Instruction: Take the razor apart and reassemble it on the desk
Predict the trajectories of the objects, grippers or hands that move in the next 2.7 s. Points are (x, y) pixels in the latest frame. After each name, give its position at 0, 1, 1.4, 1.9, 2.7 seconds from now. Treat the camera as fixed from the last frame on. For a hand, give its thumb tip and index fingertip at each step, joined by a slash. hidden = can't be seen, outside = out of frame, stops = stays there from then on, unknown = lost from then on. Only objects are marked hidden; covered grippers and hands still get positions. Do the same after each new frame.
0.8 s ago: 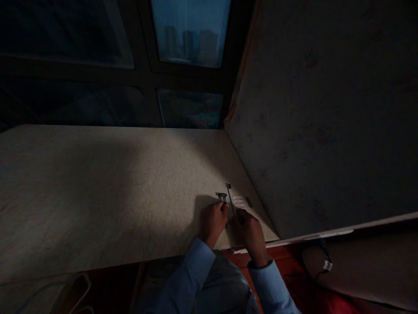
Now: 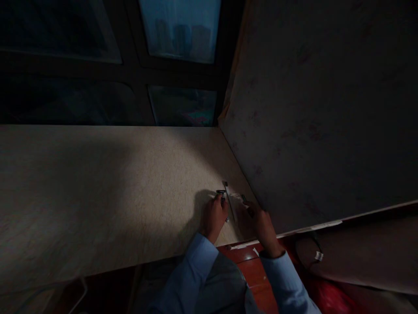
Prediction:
right hand: (245, 210)/(240, 204) (249, 200)/(247, 198) (238, 200)/(243, 199) (237, 201)/(242, 199) (241, 205)/(232, 200)

